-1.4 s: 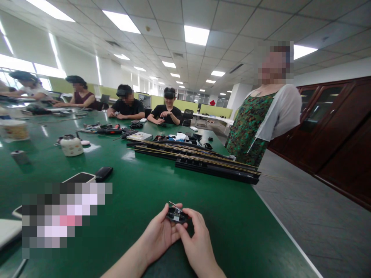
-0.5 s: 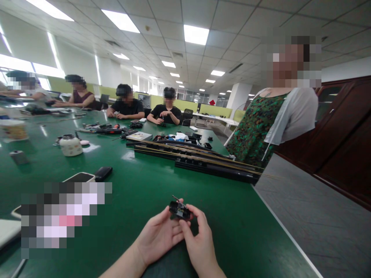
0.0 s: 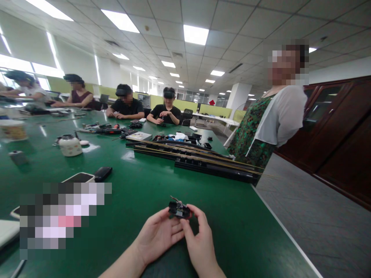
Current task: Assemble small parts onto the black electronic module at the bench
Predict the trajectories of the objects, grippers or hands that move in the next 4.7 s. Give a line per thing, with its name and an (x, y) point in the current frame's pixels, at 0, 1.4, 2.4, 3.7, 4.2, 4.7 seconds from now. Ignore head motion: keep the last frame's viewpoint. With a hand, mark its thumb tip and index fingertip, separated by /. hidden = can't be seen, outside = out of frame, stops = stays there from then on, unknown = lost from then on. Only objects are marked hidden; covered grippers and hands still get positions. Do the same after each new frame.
black plastic module: (179, 210) (176, 213) stops
small gray metal clip: (179, 212) (176, 215) hidden (191, 207) (195, 205) (196, 205)
right hand: (186, 221)/(189, 207) (183, 223)/(183, 208) (178, 226)/(175, 216) (191, 212)/(193, 203) (196, 208)/(197, 202) (197, 208)/(199, 202)

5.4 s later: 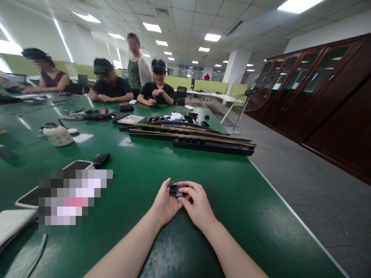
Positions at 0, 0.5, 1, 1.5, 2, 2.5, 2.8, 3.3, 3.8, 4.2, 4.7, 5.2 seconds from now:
right hand: (181, 198)/(177, 192) (182, 199)/(178, 191) (185, 199)/(181, 183) stops

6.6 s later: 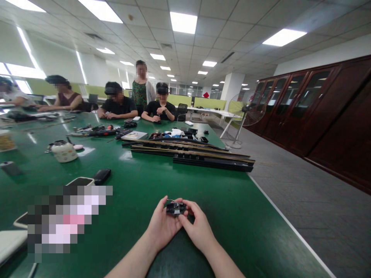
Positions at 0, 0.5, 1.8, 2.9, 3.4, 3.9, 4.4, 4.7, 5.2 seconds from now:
small gray metal clip: (177, 211) (177, 211) (176, 211) hidden (185, 205) (192, 199) stops
right hand: (183, 216)/(180, 202) (183, 216)/(180, 202) (183, 217)/(181, 201) (181, 219)/(177, 211) (186, 210)/(185, 203) (191, 202)/(194, 199) stops

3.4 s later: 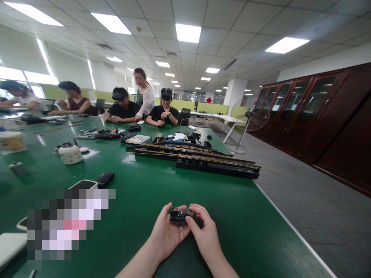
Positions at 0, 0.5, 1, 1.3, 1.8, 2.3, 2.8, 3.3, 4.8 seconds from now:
small gray metal clip: (189, 212) (196, 207) (197, 206) (196, 206) (197, 206) (196, 206) (197, 205) (199, 204) (200, 203)
right hand: (189, 218)/(188, 210) (195, 209)/(198, 206) (196, 209)/(197, 206) (196, 209)/(198, 206) (196, 209)/(198, 206) (196, 209)/(197, 206) (197, 208)/(199, 205) (200, 206)/(201, 202) (201, 205)/(201, 202)

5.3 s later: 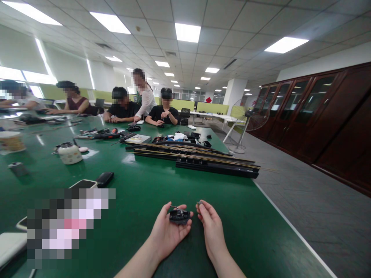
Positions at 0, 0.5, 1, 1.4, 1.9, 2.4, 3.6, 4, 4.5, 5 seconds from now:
small gray metal clip: (199, 203) (198, 203) (187, 213) hidden hidden hidden hidden (180, 218) stops
right hand: (201, 204)/(200, 201) (199, 205)/(200, 200) (189, 219)/(186, 210) (184, 226)/(179, 216) (185, 228)/(179, 218) (185, 225)/(179, 217) (185, 226)/(179, 216) (186, 226)/(182, 209) (185, 225)/(184, 209) (186, 225)/(184, 212)

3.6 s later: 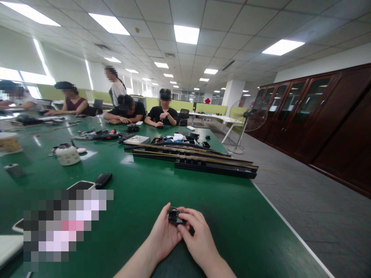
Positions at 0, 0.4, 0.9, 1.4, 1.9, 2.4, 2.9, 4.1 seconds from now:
right hand: (183, 227)/(177, 217) (184, 226)/(180, 209) (183, 226)/(182, 209) (184, 226)/(182, 212) (184, 225)/(182, 212) (184, 225)/(183, 209) (185, 225)/(183, 209) (183, 228)/(177, 220)

